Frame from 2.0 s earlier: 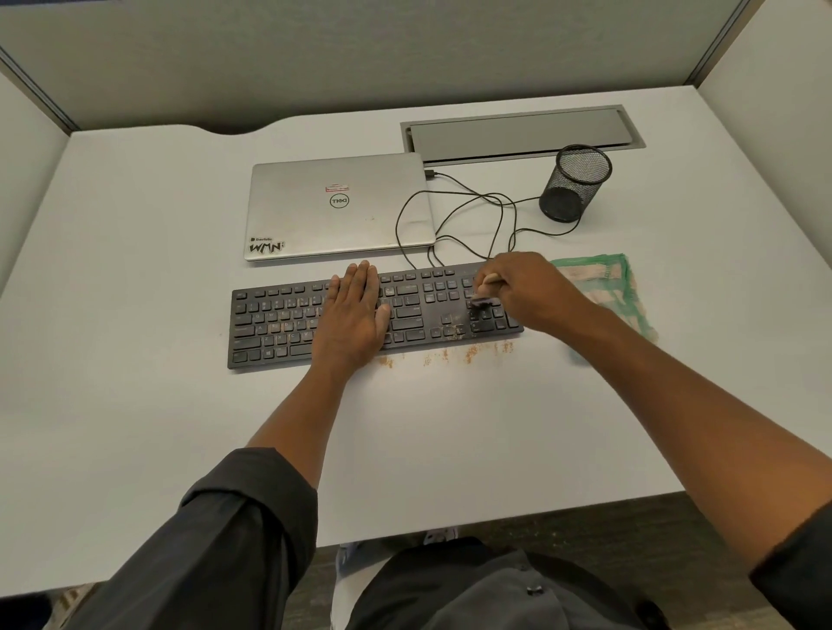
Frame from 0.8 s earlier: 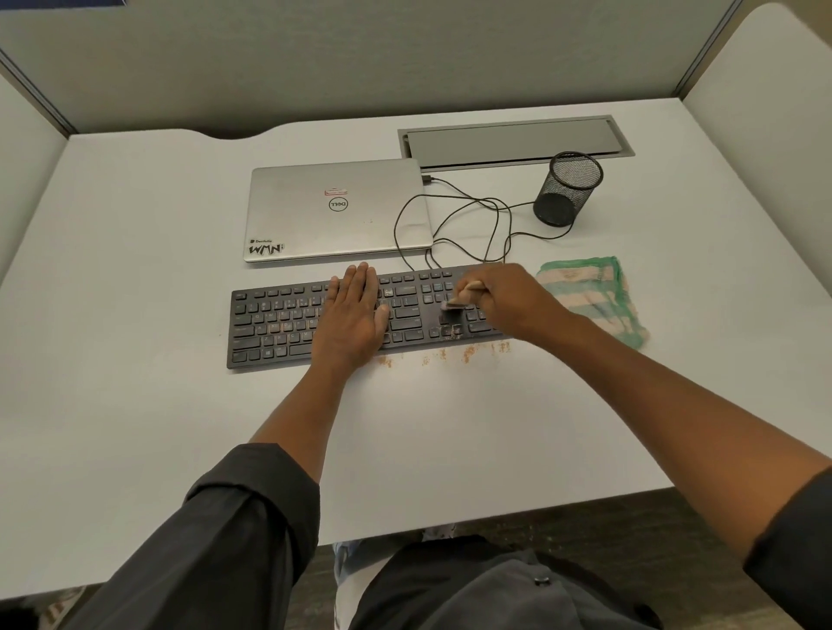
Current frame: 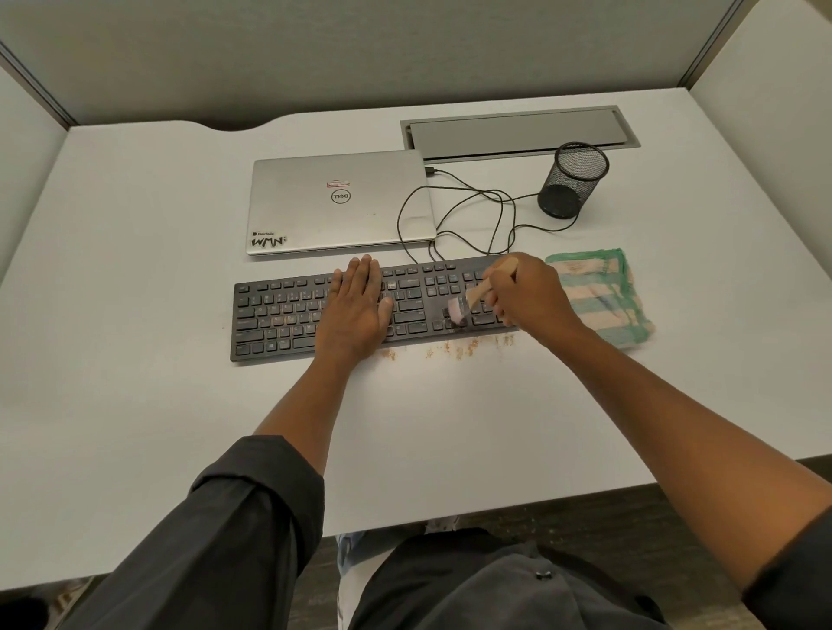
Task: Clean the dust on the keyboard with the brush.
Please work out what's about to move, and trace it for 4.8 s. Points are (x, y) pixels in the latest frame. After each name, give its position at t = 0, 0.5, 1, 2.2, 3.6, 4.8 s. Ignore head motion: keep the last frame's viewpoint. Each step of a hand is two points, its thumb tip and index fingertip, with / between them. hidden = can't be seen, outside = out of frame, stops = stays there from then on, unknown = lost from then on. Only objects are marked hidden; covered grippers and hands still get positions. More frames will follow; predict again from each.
small wooden-handled paintbrush: (477, 294) (488, 289) (482, 303) (483, 282) (452, 293) (472, 293)
right hand: (500, 272)/(487, 279) (519, 276)/(503, 278) (512, 284)/(500, 286) (495, 272)/(492, 280) (456, 287)/(451, 292) (492, 261)/(488, 272)

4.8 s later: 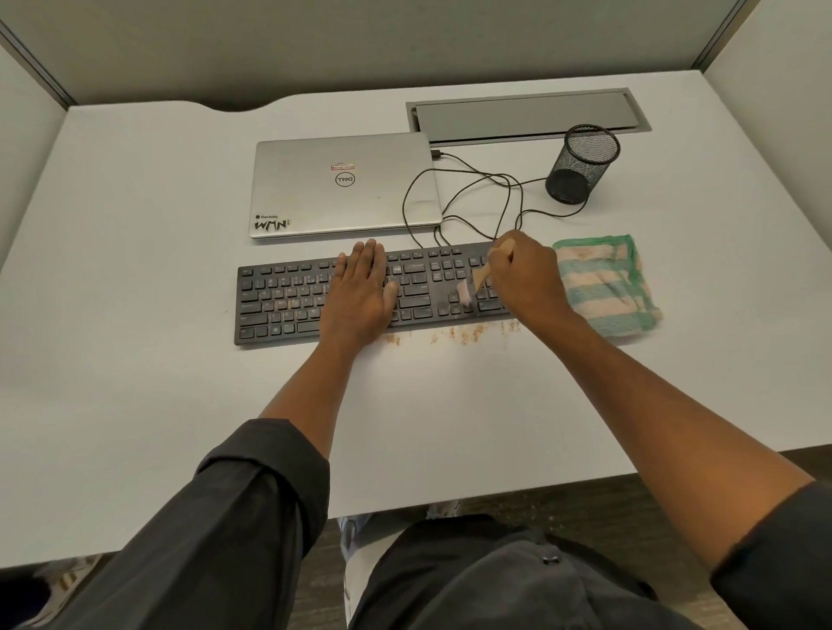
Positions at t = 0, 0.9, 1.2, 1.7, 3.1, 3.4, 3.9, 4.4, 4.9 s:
small wooden-handled paintbrush: (478, 278) (470, 299) (475, 308) (457, 303) (425, 257) (397, 265) (378, 268) (277, 256) (234, 257)
left hand: (390, 281)/(375, 246) (390, 282)/(376, 246) (390, 282)/(375, 246) (389, 282)/(376, 246) (390, 282)/(375, 246) (363, 295)/(341, 251) (303, 319)/(275, 263) (264, 345)/(219, 282) (263, 340)/(222, 280)
right hand: (500, 245)/(495, 257) (489, 265)/(485, 284) (484, 293)/(480, 302) (479, 291)/(466, 295) (433, 240)/(432, 252) (398, 248)/(404, 265) (370, 254)/(375, 267) (282, 227)/(291, 254) (238, 247)/(241, 256)

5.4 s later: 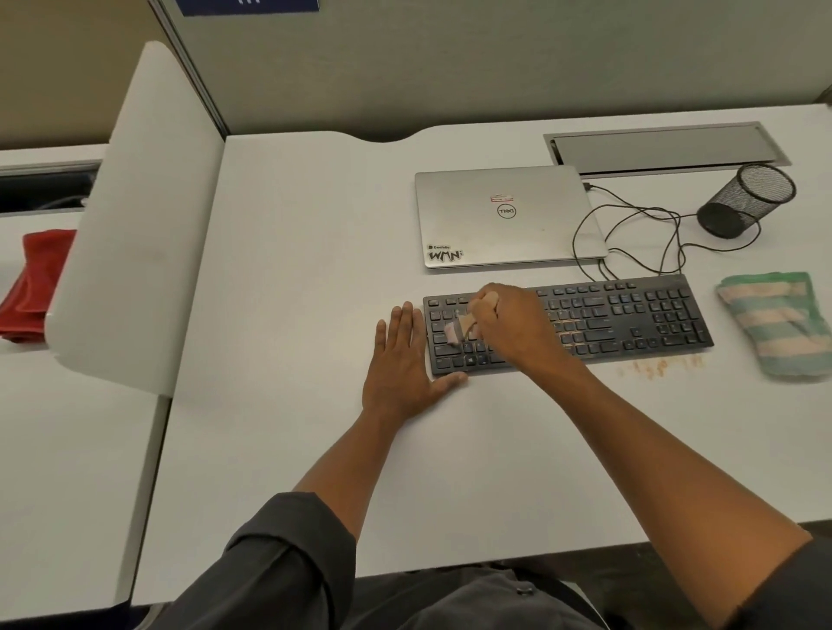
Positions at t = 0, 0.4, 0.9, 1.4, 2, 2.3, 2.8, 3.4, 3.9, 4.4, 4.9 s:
small wooden-handled paintbrush: (468, 322) (473, 326) (471, 320) (480, 303) (476, 292) (472, 292) (471, 300) (471, 317) (470, 318) (478, 308) (472, 315)
right hand: (478, 297)/(470, 310) (483, 299)/(474, 313) (485, 295)/(474, 307) (493, 279)/(485, 293) (490, 259)/(487, 274) (483, 255)/(482, 269) (478, 270)/(481, 288) (479, 290)/(483, 311) (478, 284)/(477, 303) (487, 279)/(486, 296) (480, 288)/(478, 307)

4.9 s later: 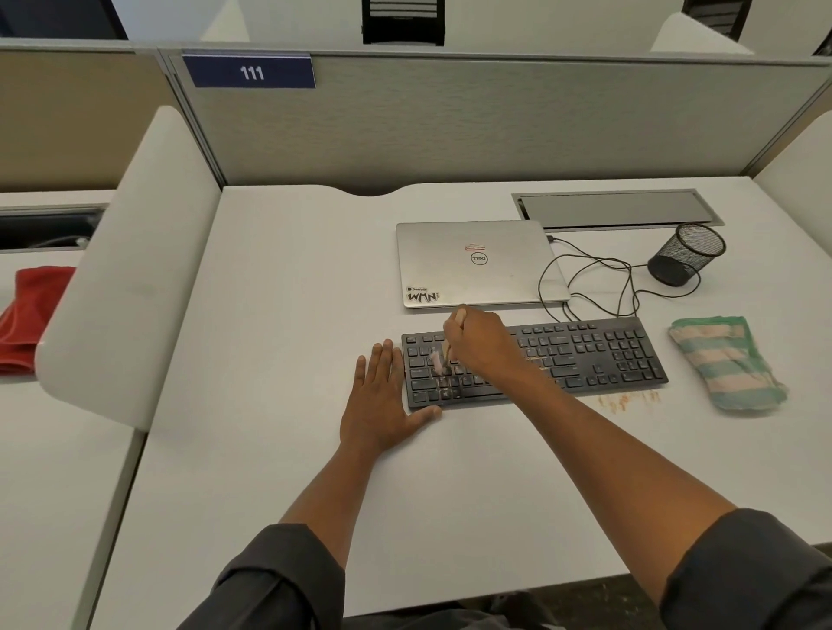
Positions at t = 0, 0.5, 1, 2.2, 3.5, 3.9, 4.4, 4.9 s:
small wooden-handled paintbrush: (446, 349) (440, 362) (453, 352) (439, 353) (452, 364) (474, 347) (464, 319) (460, 334)
right hand: (453, 324)/(452, 343) (447, 333)/(445, 348) (456, 321)/(455, 339) (444, 331)/(442, 346) (458, 341)/(455, 355) (484, 323)/(481, 335) (474, 309)/(469, 317) (470, 306)/(467, 317)

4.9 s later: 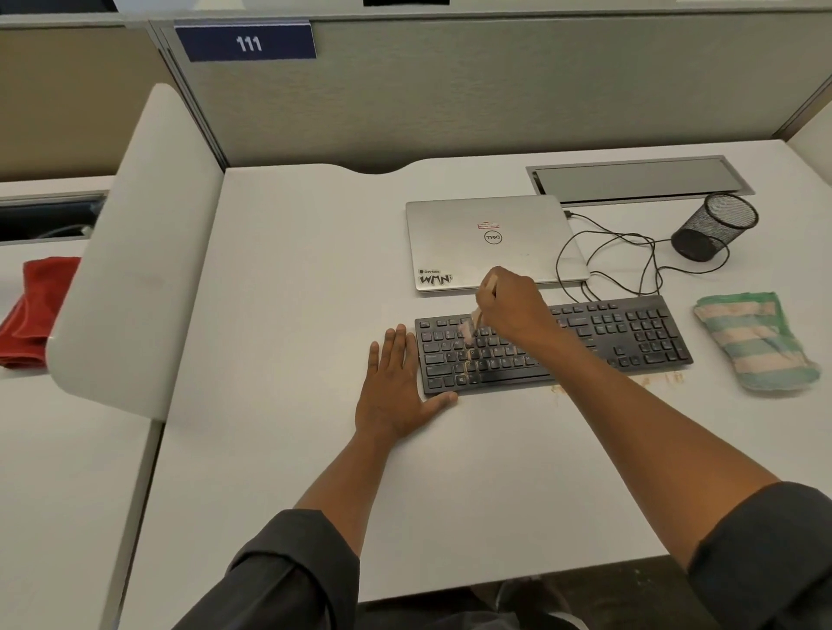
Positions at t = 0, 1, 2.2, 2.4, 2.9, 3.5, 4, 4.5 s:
small wooden-handled paintbrush: (476, 318) (484, 333) (481, 358) (483, 342) (485, 350) (481, 364) (470, 355) (469, 359)
right hand: (486, 289)/(483, 300) (492, 300)/(491, 319) (485, 329)/(485, 349) (490, 318)/(488, 333) (490, 327)/(487, 342) (485, 332)/(483, 347) (476, 333)/(472, 345) (475, 339)/(470, 349)

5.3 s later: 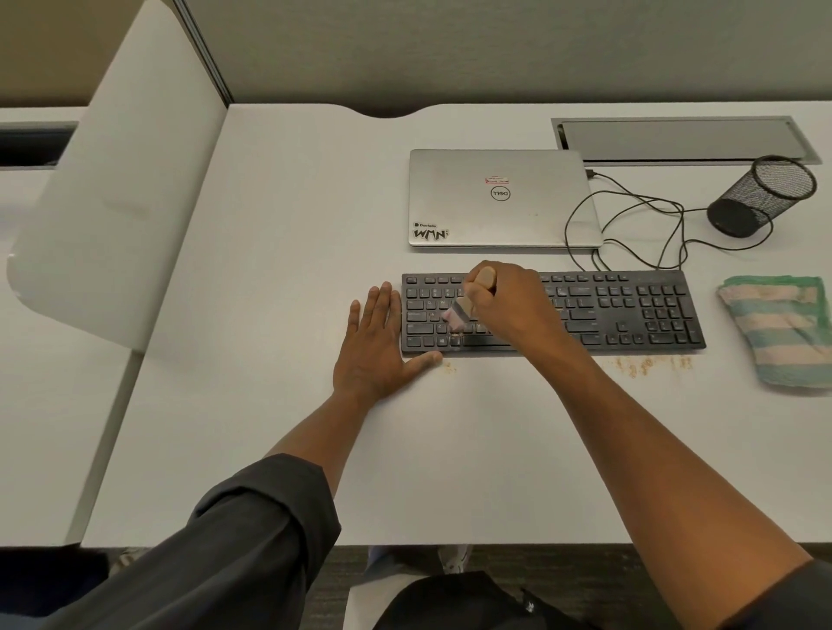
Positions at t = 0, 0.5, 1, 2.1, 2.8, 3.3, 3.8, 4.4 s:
small wooden-handled paintbrush: (467, 304) (481, 264) (478, 264) (484, 294) (474, 287) (472, 279) (477, 310) (474, 305)
right hand: (477, 279)/(469, 290) (492, 245)/(484, 255) (491, 238)/(487, 250) (489, 253)/(486, 268) (490, 245)/(485, 260) (485, 250)/(481, 263) (493, 268)/(487, 283) (483, 283)/(478, 296)

